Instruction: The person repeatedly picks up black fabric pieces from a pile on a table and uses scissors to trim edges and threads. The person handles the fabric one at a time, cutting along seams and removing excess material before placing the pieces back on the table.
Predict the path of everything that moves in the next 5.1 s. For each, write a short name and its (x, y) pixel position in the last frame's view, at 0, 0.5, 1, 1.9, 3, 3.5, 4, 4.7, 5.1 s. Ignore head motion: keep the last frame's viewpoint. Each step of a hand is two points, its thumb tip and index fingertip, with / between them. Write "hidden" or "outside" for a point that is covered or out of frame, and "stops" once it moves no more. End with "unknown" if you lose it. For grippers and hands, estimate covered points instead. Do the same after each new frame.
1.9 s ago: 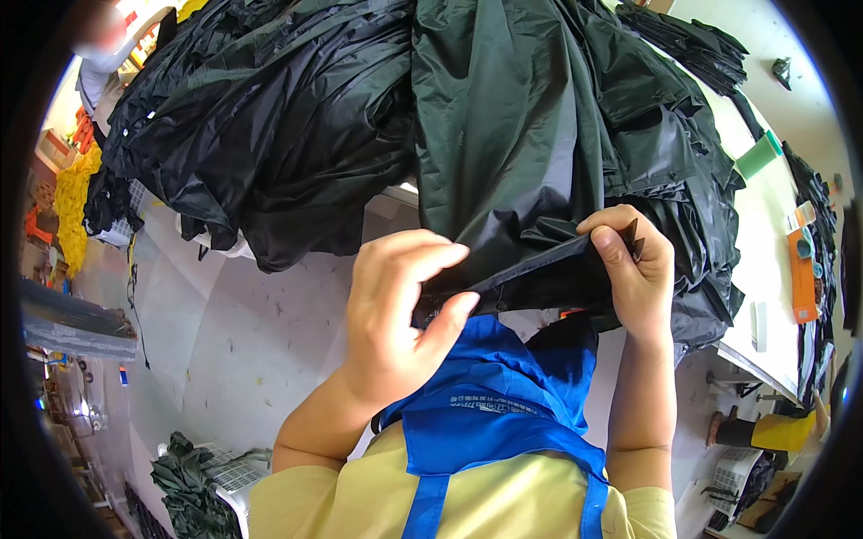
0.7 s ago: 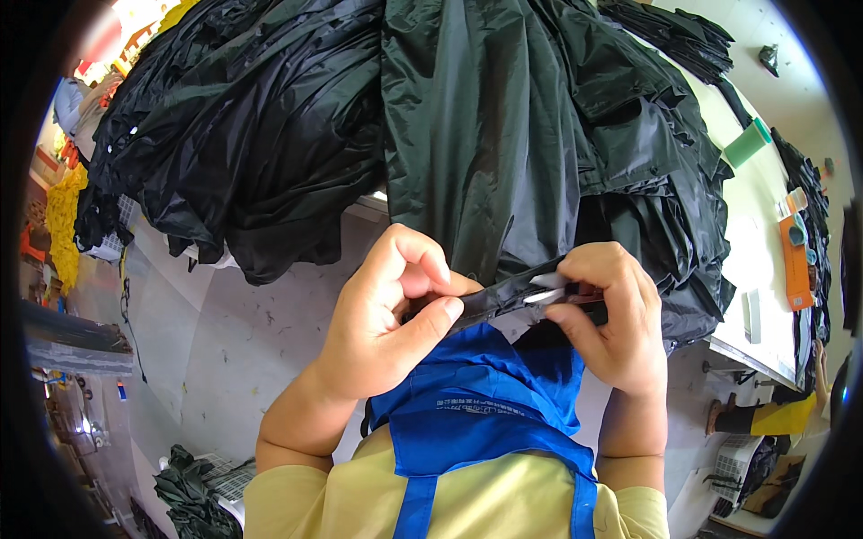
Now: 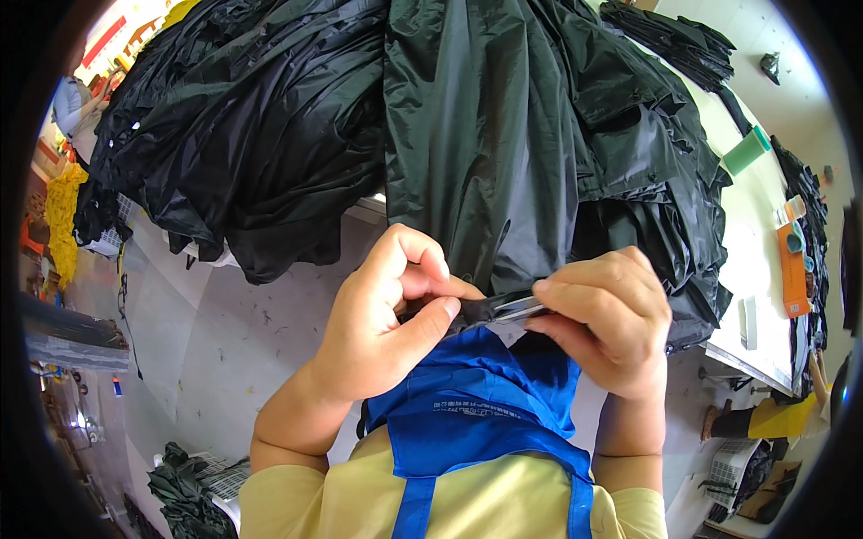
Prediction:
small thread snips: (523, 307) (491, 314) (645, 256) (570, 183) (560, 241) (559, 176) (574, 154) (565, 181) (501, 187)
black fabric piece: (479, 170) (476, 169) (207, 123) (219, 90) stops
black fabric piece: hidden hidden (486, 99) (499, 86) (483, 64) (476, 71) (471, 75) (459, 64) (458, 63)
right hand: (539, 321)/(552, 291) (525, 332)/(523, 308) (621, 276)/(649, 237) (579, 191)/(572, 153) (536, 205)/(545, 183) (574, 195)/(583, 163) (574, 175)/(587, 146) (551, 175)/(534, 139) (508, 176)/(482, 148)

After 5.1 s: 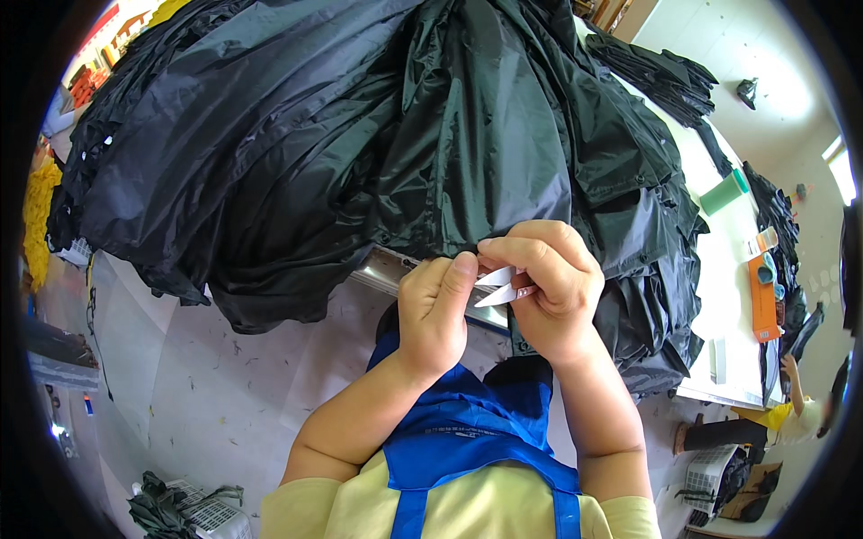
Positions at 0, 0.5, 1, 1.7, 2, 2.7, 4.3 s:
small thread snips: (507, 286) (530, 258) (511, 252) (520, 293) (496, 257) (582, 183) (562, 230)
black fabric piece: (479, 155) (479, 157) (481, 156) (410, 126) (429, 144) (430, 114) (479, 122)
left hand: (459, 260)/(478, 283) (452, 258)/(481, 270) (462, 260)/(490, 278) (363, 202)/(363, 109) (327, 229)/(333, 209) (344, 198)/(338, 157) (449, 173)/(453, 154)
right hand: (512, 269)/(493, 247) (519, 284)/(539, 249) (511, 267)/(528, 239) (480, 290)/(526, 224) (505, 249)/(519, 197) (531, 169)/(531, 142) (518, 206)/(527, 174)

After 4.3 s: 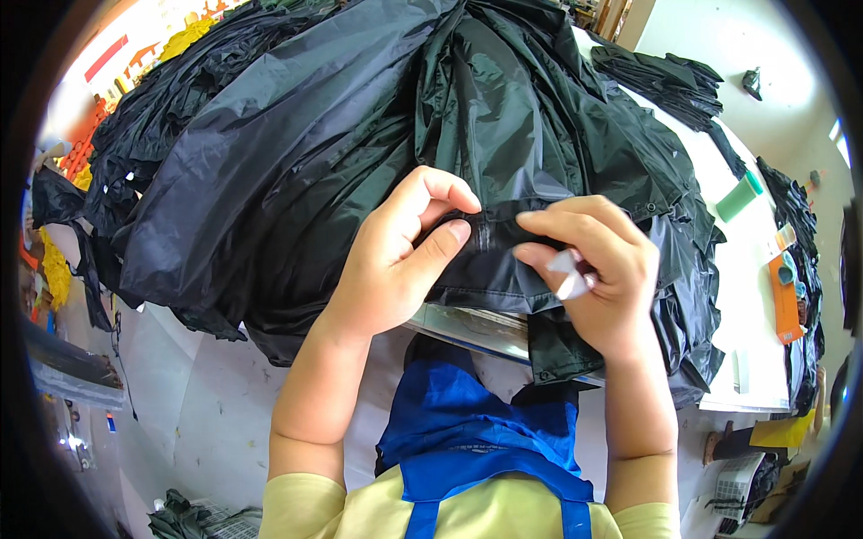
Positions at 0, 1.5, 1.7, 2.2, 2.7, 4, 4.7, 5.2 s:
small thread snips: (573, 274) (540, 245) (666, 217) (535, 248) (653, 172) (624, 258) (637, 254) (666, 224)
black fabric piece: (492, 168) (498, 170) (404, 176) (365, 163) (365, 163) (365, 163) hidden hidden
black fabric piece: (534, 177) (534, 177) (534, 177) (534, 177) (526, 162) (393, 176) (375, 161) (375, 161)
black fabric piece: hidden hidden (572, 276) (572, 276) (572, 276) (572, 276) (572, 208) (574, 192)
left hand: (466, 226)/(468, 206) (461, 232)/(477, 234) (331, 204)/(343, 204) (451, 264)/(452, 210) (438, 178)/(446, 178) (343, 239)/(356, 226) (561, 229)/(550, 224) (514, 208)/(504, 215)
right hand: (532, 252)/(539, 223) (536, 263)/(560, 227) (639, 232)/(659, 202) (555, 243)/(540, 214) (619, 160)/(618, 188) (583, 291)/(605, 229) (615, 264)/(622, 235) (644, 235)/(642, 237)

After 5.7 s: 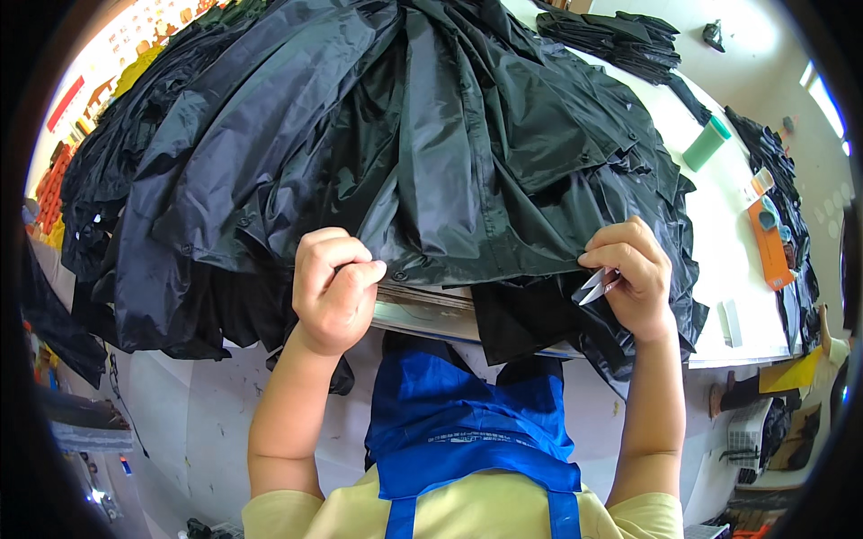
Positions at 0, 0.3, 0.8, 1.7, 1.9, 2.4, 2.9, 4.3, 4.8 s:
small thread snips: (596, 286) (593, 295) (572, 280) (664, 246) (635, 219) (596, 152) (553, 115) (515, 159) (550, 149)
black fabric piece: (452, 182) (446, 191) (441, 195) (296, 167) (285, 156) (248, 137) stops
black fabric piece: hidden hidden hidden (511, 223) (511, 223) (484, 136) (478, 148) (459, 144) (460, 144)
left hand: (366, 263)/(378, 268) (432, 327)/(441, 315) (454, 280)/(477, 296) (145, 165)/(166, 141) (192, 151)/(197, 135) (539, 219)/(533, 151) (468, 132)/(462, 152) (465, 129)/(456, 134) (453, 137)/(445, 138)
right hand: (598, 268)/(590, 259) (585, 277)/(580, 270) (564, 301)/(568, 266) (612, 247)/(628, 218) (625, 220)/(621, 188) (572, 161)/(571, 147) (521, 143)/(520, 152) (526, 178)/(524, 143) (546, 174)/(559, 141)

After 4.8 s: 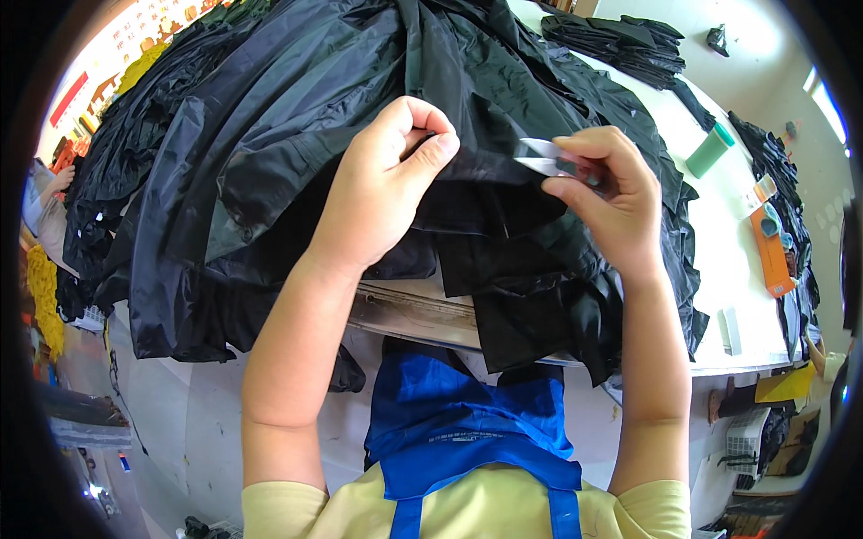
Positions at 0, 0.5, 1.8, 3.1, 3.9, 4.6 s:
small thread snips: (556, 160) (591, 284) (577, 357) (529, 309) (588, 288) (565, 249)
black fabric piece: (465, 155) (360, 180) (420, 176) stops
black fabric piece: (499, 263) (499, 263) (553, 215) (544, 221) stops
left hand: (458, 147)/(451, 148) (319, 188)/(327, 178) (490, 287)/(500, 288) (501, 340)/(504, 329) (489, 397)/(474, 377) (504, 283)/(510, 260)
right hand: (550, 186)/(565, 153) (592, 291)/(582, 258) (568, 331)/(558, 322) (539, 325)/(544, 291) (571, 307)/(579, 267) (539, 263)/(536, 260)

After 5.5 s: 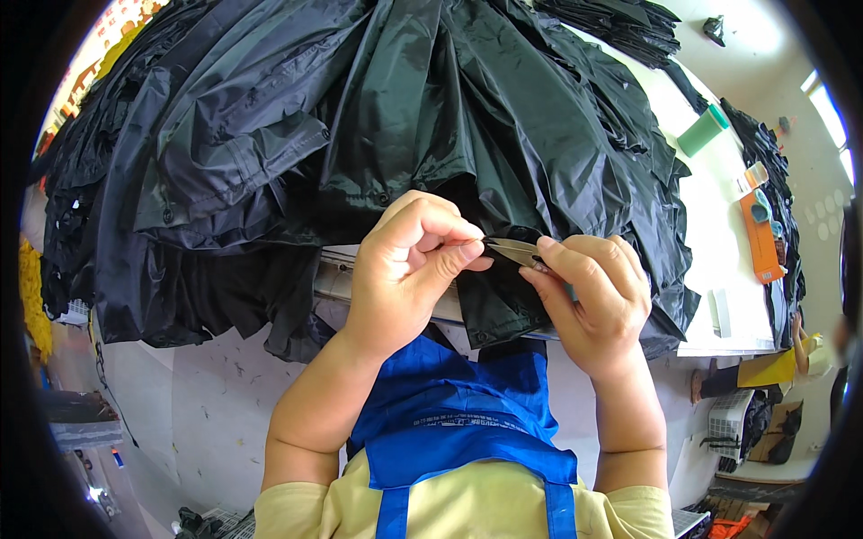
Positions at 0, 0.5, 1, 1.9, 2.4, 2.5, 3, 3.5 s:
small thread snips: (523, 252) (535, 250) (522, 268) (527, 249) (496, 267) (494, 267) (581, 218) (652, 172)
black fabric piece: (539, 182) (533, 177) (524, 183) (531, 178) (530, 178) (531, 178) (530, 166) (524, 162)
left hand: (480, 246)/(471, 243) (470, 272)/(466, 265) (465, 273)/(459, 266) (461, 266)/(449, 257) (463, 272)/(457, 270) (460, 270)/(453, 271) (496, 274)/(515, 244) (418, 209)/(423, 205)
right hand: (536, 272)/(549, 249) (551, 272)/(559, 240) (536, 285)/(542, 258) (518, 269)/(530, 236) (514, 287)/(530, 271) (514, 284)/(527, 265) (590, 249)/(586, 203) (619, 183)/(613, 186)

